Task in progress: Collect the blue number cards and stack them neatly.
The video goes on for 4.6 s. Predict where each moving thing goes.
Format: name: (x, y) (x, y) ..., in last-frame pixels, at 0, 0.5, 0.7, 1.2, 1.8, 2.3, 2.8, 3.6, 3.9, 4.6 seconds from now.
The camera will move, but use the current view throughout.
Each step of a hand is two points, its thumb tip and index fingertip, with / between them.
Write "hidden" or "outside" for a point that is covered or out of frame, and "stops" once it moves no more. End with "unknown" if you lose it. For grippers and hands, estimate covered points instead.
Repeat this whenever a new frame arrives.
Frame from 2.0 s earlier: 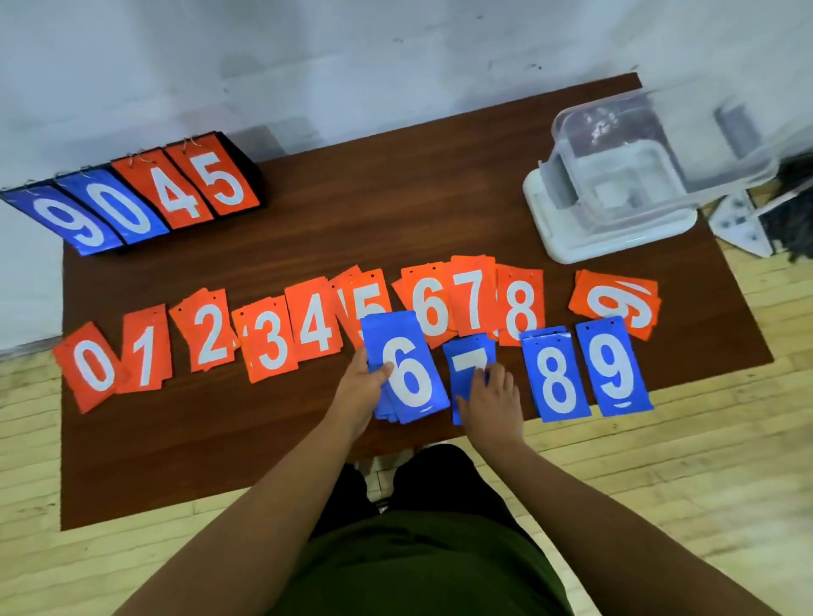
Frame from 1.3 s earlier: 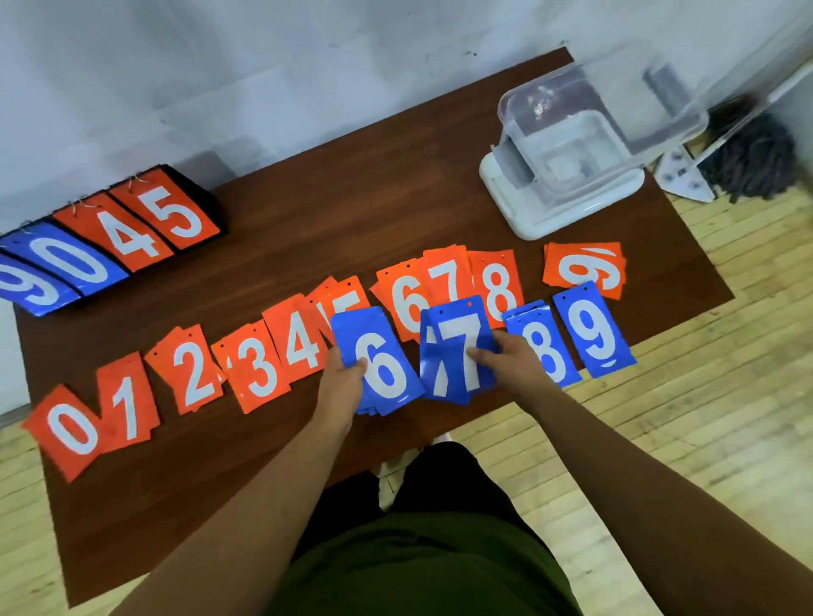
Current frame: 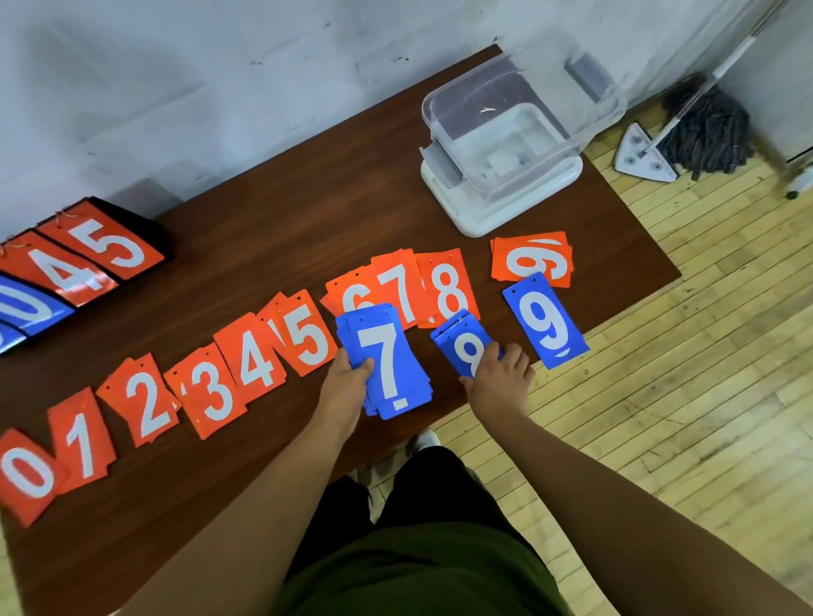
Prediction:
stack of blue number cards: (384, 362) (377, 356) (401, 345) (427, 335) (412, 340) (408, 329) (354, 367) (318, 389) (318, 389) (306, 222)
blue number 8 cards: (469, 351) (461, 344) (444, 344) hidden hidden hidden hidden hidden hidden hidden
blue number 9 cards: (545, 320) (545, 320) (545, 320) (543, 314) (517, 329) (412, 329) hidden hidden hidden hidden
left hand: (372, 358)/(368, 342) (366, 351)/(358, 339) (396, 339)/(391, 326) (416, 331)/(411, 317) (403, 336)/(396, 323) (393, 323)/(396, 311) (329, 350)/(318, 338) (294, 385)/(298, 379) (302, 383)/(304, 387) (291, 243)/(288, 233)
right hand: (459, 377)/(493, 346) (473, 337)/(476, 340) (459, 331)/(457, 333) (516, 310)/(549, 298) (519, 320)/(538, 316) (414, 321)/(427, 308) (367, 348)/(368, 343) (354, 391)/(345, 372) (354, 396)/(340, 379) (322, 224)/(332, 213)

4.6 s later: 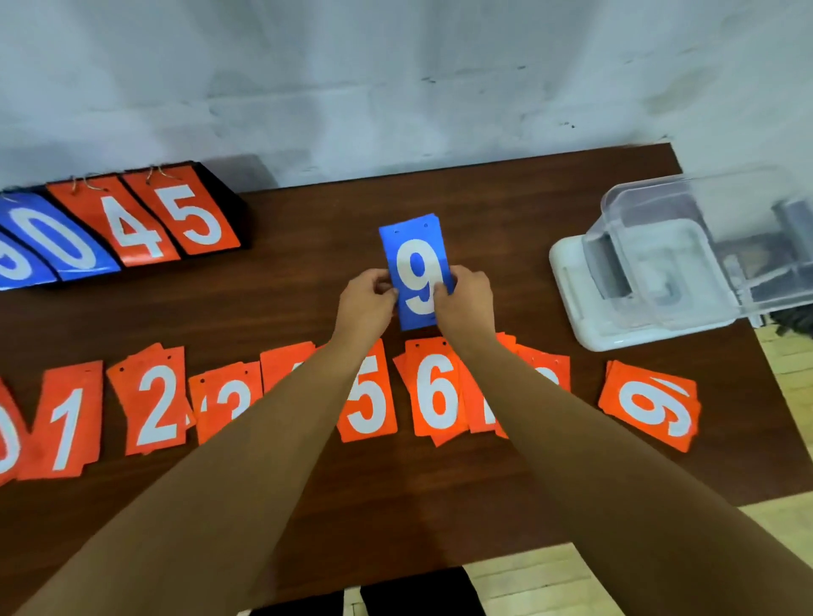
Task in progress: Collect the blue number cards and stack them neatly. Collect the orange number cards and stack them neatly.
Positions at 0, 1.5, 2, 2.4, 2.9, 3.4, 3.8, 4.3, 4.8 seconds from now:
stack of orange number cards: (8, 434) (8, 434) outside outside outside (30, 416) (29, 439) (30, 432) (112, 419)
orange number 1 cards: (66, 420) (66, 420) (66, 420) (66, 420) outside (33, 418) hidden hidden hidden
orange number 2 cards: (152, 399) (152, 399) (152, 399) (152, 399) (152, 399) (152, 399) (145, 402) (104, 404) (113, 419)
left hand: (391, 287)/(390, 273) outside outside outside outside (5, 410)/(19, 391) outside/(9, 416) outside/(5, 411) (82, 414)/(83, 398)
right hand: (435, 280)/(447, 269) (15, 421)/(48, 392) outside (57, 409)/(82, 349) (13, 395)/(18, 376) (68, 371)/(96, 340) (130, 400)/(181, 354) (107, 384)/(133, 374) (168, 397)/(204, 377)

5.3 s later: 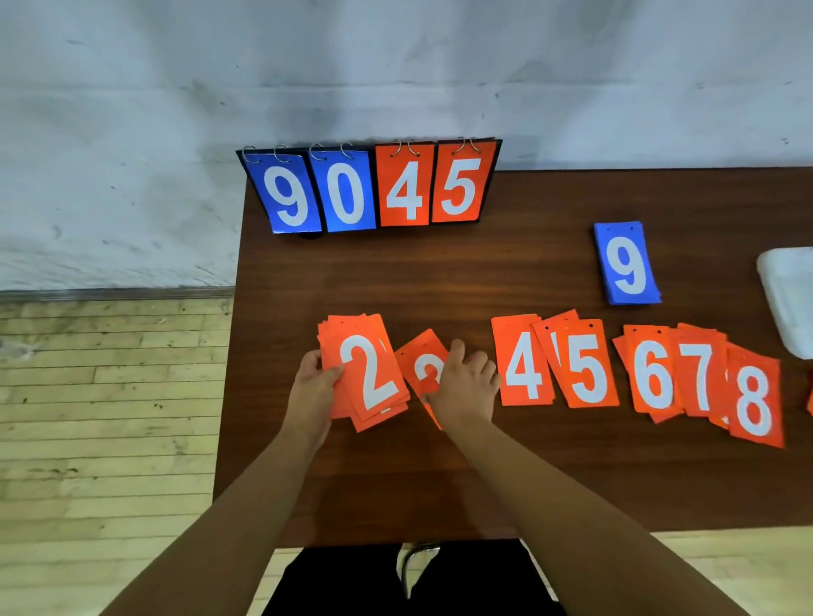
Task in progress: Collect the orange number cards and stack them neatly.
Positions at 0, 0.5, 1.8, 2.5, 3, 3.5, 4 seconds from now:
stack of orange number cards: (365, 370) (365, 370) (401, 365) (515, 367) (489, 377) (483, 382) (585, 365)
orange number 3 cards: (429, 372) (437, 364) (407, 367) hidden hidden hidden hidden
orange number 4 cards: (522, 361) (522, 361) (478, 376) (510, 371) hidden hidden hidden
orange number 5 cards: (579, 361) (579, 361) (579, 361) (579, 361) (538, 359) (557, 358) (584, 369)
left hand: (338, 361)/(335, 352) (348, 362)/(343, 350) (399, 354)/(378, 347) (509, 362)/(497, 350) (482, 372)/(464, 366) (475, 375)/(462, 370) (579, 362)/(569, 353)
right hand: (425, 390)/(458, 345) (446, 358)/(457, 350) (486, 374)/(496, 363) (557, 353)/(559, 343) (549, 390)/(568, 342) (580, 356)/(585, 344) (649, 362)/(663, 342)

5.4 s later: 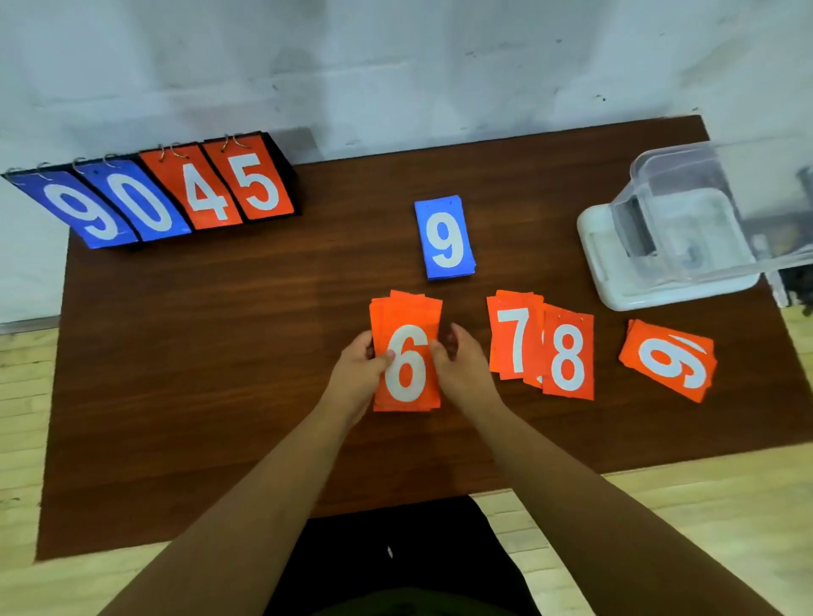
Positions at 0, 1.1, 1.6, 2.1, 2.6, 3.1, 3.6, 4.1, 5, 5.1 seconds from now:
stack of orange number cards: (406, 353) (371, 358) (453, 354) (437, 353) (467, 340) (548, 344) (540, 351) (498, 339) (378, 328) (367, 333)
orange number 7 cards: (516, 335) (472, 346) (459, 359) hidden hidden hidden hidden hidden hidden hidden
orange number 8 cards: (565, 353) (565, 353) (565, 353) (543, 356) (536, 339) (562, 348) hidden hidden hidden hidden
orange number 9 cards: (668, 359) (668, 359) (668, 359) (668, 359) (668, 359) (662, 356) (630, 366) (539, 351) hidden hidden
left hand: (397, 350)/(392, 334) (361, 355)/(353, 345) (446, 357)/(444, 337) (432, 352)/(427, 333) (468, 337)/(451, 318) (555, 345)/(540, 320) (557, 350)/(533, 326) (514, 340)/(494, 319) (353, 327)/(346, 307) (342, 331)/(337, 312)
right hand: (433, 338)/(451, 324) (478, 343)/(494, 340) (478, 347)/(498, 340) (518, 364)/(578, 355) (553, 335)/(561, 327) (652, 345)/(672, 338) (641, 372)/(683, 339) (592, 346)/(597, 345) (406, 326)/(419, 303) (396, 330)/(399, 310)

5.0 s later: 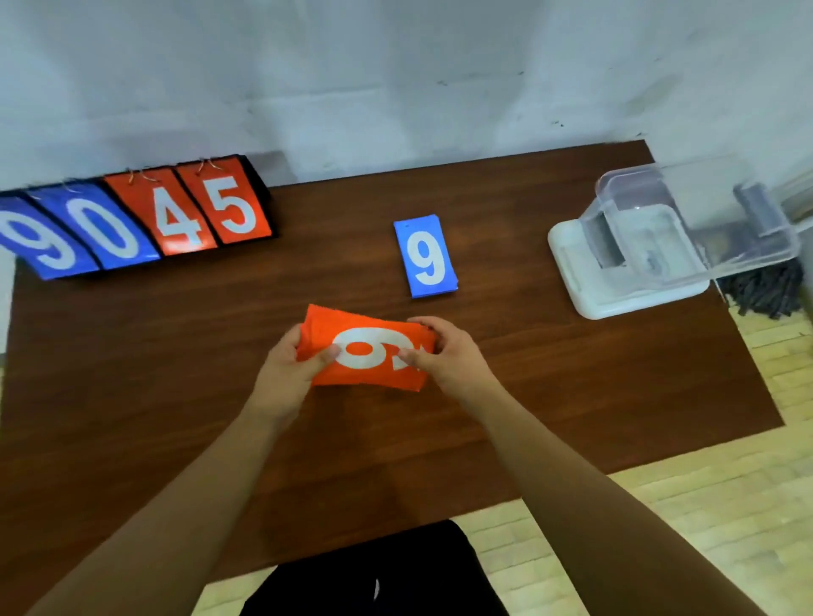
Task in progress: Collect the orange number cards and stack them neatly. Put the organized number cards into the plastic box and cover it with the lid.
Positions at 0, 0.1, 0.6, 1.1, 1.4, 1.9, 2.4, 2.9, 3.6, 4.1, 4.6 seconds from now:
stack of orange number cards: (366, 349) (355, 355) (321, 368) (342, 317) (337, 307) (329, 308) (329, 308) (329, 308) (329, 308) (329, 308) (337, 307)
clear plastic box: (686, 222) (686, 222) (686, 222) (686, 222) (686, 222) (686, 222) (686, 222) (674, 228) (563, 352) (541, 367) (541, 367)
left hand: (342, 350)/(333, 329) (330, 355)/(324, 335) (301, 360)/(306, 346) (318, 325)/(310, 312) (319, 315)/(311, 299) (371, 267)/(367, 264) (609, 223)/(584, 226) (606, 233)/(601, 234) (475, 386)/(474, 388) (391, 348)/(387, 351) (310, 312)/(302, 314)
right hand: (398, 345)/(407, 321) (387, 350)/(388, 329) (348, 380)/(350, 350) (350, 321)/(372, 308) (343, 313)/(366, 301) (437, 249)/(442, 241) (723, 209)/(723, 201) (785, 230)/(785, 199) (664, 318)/(655, 314) (573, 283)/(577, 269) (356, 289)/(370, 291)

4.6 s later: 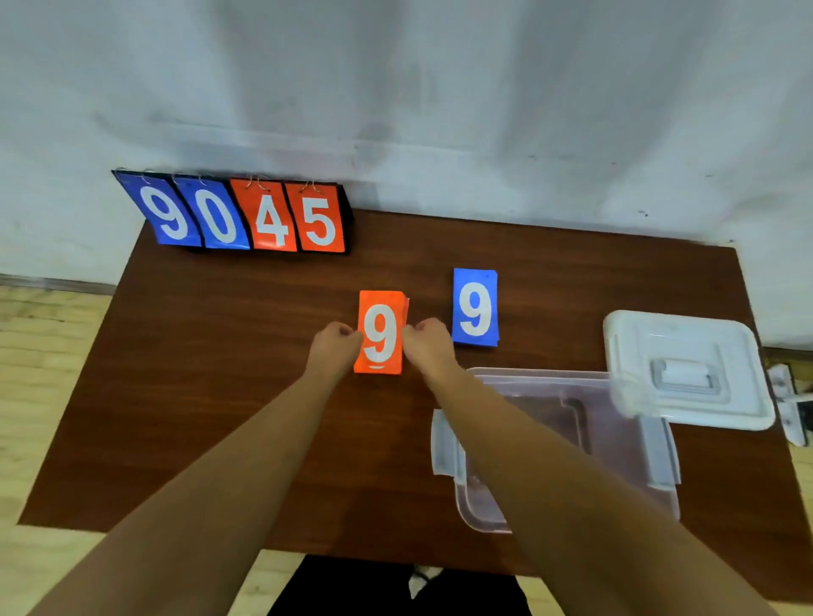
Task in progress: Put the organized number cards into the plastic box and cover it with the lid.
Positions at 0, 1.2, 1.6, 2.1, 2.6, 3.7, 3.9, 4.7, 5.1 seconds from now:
stack of blue number cards: (475, 307) (475, 307) (475, 307) (475, 307) (475, 307) (574, 354) (605, 428) (583, 459) (643, 476)
stack of orange number cards: (381, 331) (498, 387) (496, 439) (481, 441) (483, 450) stops
left hand: (357, 332)/(349, 331) (494, 338)/(492, 325) (468, 373)/(467, 359) (469, 370)/(470, 360) (452, 299)/(443, 297) (556, 350)/(543, 340) (584, 422)/(571, 407) (570, 455)/(542, 434) (706, 347)/(693, 350)
right hand: (402, 324)/(414, 328) (521, 377)/(519, 364) (511, 432)/(512, 420) (490, 435)/(511, 409) (503, 301)/(520, 291) (645, 353)/(638, 346) (661, 414)/(650, 396) (667, 440)/(652, 409) (762, 367)/(761, 351)

